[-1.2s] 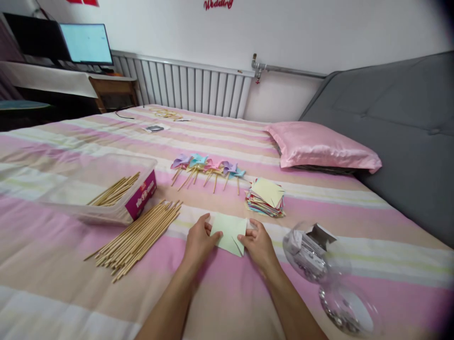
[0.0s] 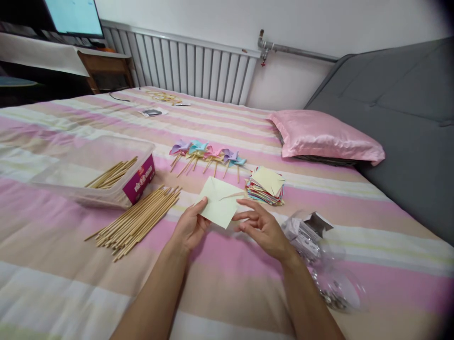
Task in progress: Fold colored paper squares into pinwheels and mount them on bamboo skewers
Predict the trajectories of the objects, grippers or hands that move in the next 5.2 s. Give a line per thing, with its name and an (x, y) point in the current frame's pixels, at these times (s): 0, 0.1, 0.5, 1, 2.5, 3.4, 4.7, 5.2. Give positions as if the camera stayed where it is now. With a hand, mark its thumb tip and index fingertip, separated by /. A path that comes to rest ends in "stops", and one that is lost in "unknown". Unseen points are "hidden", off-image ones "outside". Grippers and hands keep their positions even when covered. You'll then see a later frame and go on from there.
light green pinwheel paper: (221, 201) (223, 202) (228, 209) (227, 217) (222, 209) (228, 219) (230, 225) (230, 223)
left hand: (208, 199)/(214, 195) (210, 199)/(216, 195) (208, 196)/(222, 200) (227, 213)/(230, 214) (219, 201)/(226, 202) (225, 214)/(230, 212) (231, 221)/(236, 225) (229, 213)/(230, 225)
right hand: (242, 222)/(239, 200) (238, 226)/(233, 207) (243, 222)/(239, 219) (241, 225)/(237, 224) (234, 217)/(241, 213) (248, 226)/(240, 222) (239, 227)/(242, 233) (236, 224)/(242, 230)

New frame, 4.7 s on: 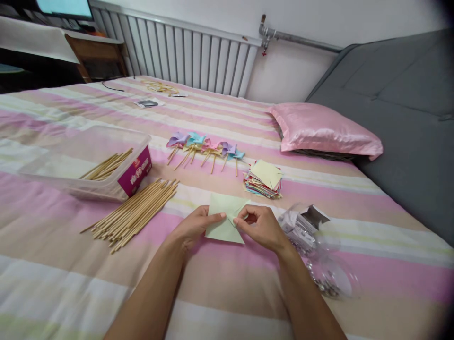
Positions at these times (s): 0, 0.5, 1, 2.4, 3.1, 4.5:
light green pinwheel paper: (227, 218) (228, 216) (223, 202) (222, 213) stops
left hand: (228, 214)/(233, 218) (226, 206)/(227, 218) (216, 198)/(222, 196) (224, 206)/(226, 207) (227, 211)/(229, 214) (228, 211)/(228, 208)
right hand: (236, 220)/(239, 226) (233, 217)/(240, 223) (234, 209)/(242, 189) (239, 221)/(235, 219) (231, 218)/(234, 222) (229, 216)/(237, 201)

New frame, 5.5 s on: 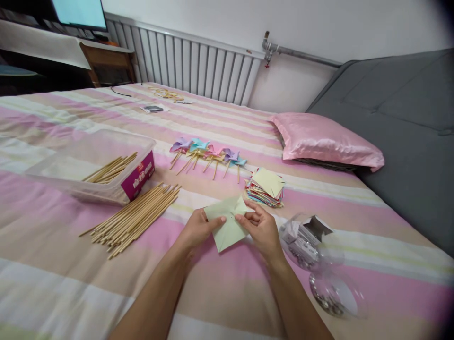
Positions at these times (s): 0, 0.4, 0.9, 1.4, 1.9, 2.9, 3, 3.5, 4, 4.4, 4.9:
light green pinwheel paper: (228, 220) (226, 219) (227, 221) (228, 223) (226, 225) (226, 220) (227, 221) (231, 223) (235, 230) (229, 226) (222, 214)
left hand: (231, 218)/(233, 214) (228, 217)/(228, 214) (232, 219)/(230, 216) (234, 221)/(233, 219) (237, 227)/(234, 221) (232, 218)/(229, 212) (233, 219)/(230, 213) (235, 219)/(233, 212) (236, 226)/(238, 225) (231, 220)/(230, 220) (220, 209)/(221, 206)
right hand: (237, 215)/(240, 202) (242, 215)/(238, 207) (240, 220)/(238, 227) (238, 223)/(236, 229) (237, 224)/(236, 231) (232, 220)/(235, 212) (233, 219)/(234, 219) (235, 219)/(235, 216) (237, 226)/(237, 217) (238, 220)/(241, 206) (238, 228)/(230, 220)

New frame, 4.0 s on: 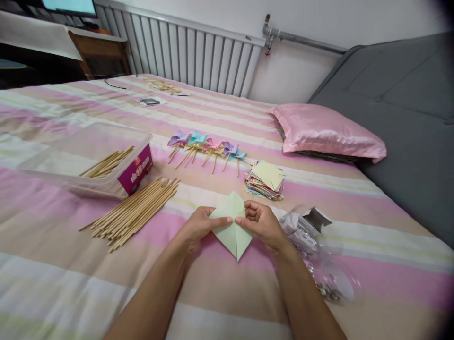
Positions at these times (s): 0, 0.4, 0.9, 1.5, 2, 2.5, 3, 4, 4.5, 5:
light green pinwheel paper: (233, 223) (228, 218) (220, 208) (224, 210) (225, 209) (226, 209) (225, 206) (231, 220) (225, 212) (215, 206)
left hand: (234, 219)/(236, 218) (229, 213)/(228, 213) (218, 202)/(219, 200) (227, 207)/(225, 210) (229, 207)/(229, 210) (230, 208)/(229, 212) (226, 205)/(227, 204) (235, 217)/(237, 217) (225, 207)/(225, 207) (215, 200)/(216, 199)
right hand: (235, 219)/(235, 210) (236, 213)/(239, 199) (237, 220)/(228, 213) (232, 215)/(233, 220) (233, 210)/(234, 216) (232, 210)/(234, 216) (229, 211)/(246, 191) (233, 216)/(232, 215) (238, 207)/(241, 198) (223, 227)/(213, 219)

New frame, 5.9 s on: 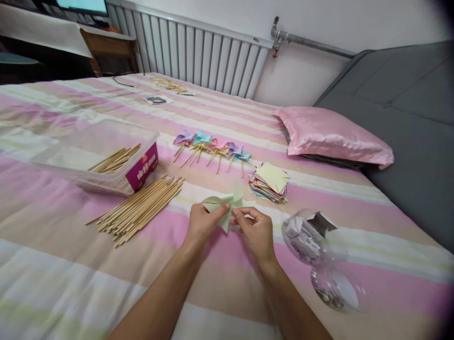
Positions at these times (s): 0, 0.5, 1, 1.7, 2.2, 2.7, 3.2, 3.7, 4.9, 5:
light green pinwheel paper: (228, 205) (232, 204) (230, 205) (227, 203) (237, 208) (242, 224) (239, 224) (219, 207) (228, 204) (229, 204)
left hand: (232, 205)/(230, 207) (234, 207)/(234, 207) (234, 206)/(231, 207) (227, 200)/(226, 199) (239, 208)/(239, 205) (242, 218)/(234, 227) (241, 224)/(237, 226) (219, 203)/(219, 200) (233, 207)/(230, 211) (233, 207)/(231, 212)
right hand: (234, 209)/(233, 214) (234, 209)/(233, 215) (234, 210)/(233, 216) (234, 212)/(255, 195) (239, 210)/(239, 211) (243, 224)/(244, 222) (238, 222)/(237, 221) (241, 221)/(234, 214) (236, 211)/(235, 215) (236, 211)/(235, 215)

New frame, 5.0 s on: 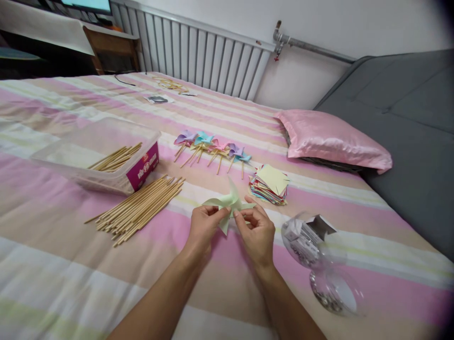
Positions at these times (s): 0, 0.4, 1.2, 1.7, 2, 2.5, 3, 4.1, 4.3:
light green pinwheel paper: (230, 205) (232, 203) (234, 204) (227, 205) (233, 212) (237, 215) (239, 208) (236, 205) (233, 205)
left hand: (234, 208)/(232, 213) (236, 208)/(234, 211) (236, 210)/(234, 211) (231, 208)/(228, 216) (235, 215)/(229, 221) (240, 220)/(235, 223) (240, 211)/(233, 212) (235, 207)/(226, 213) (232, 207)/(226, 214)
right hand: (237, 212)/(236, 217) (238, 211)/(236, 216) (237, 211)/(235, 216) (234, 212)/(235, 217) (241, 210)/(250, 202) (238, 216)/(242, 201) (242, 208)/(247, 196) (325, 234)/(319, 231) (299, 222)/(291, 224)

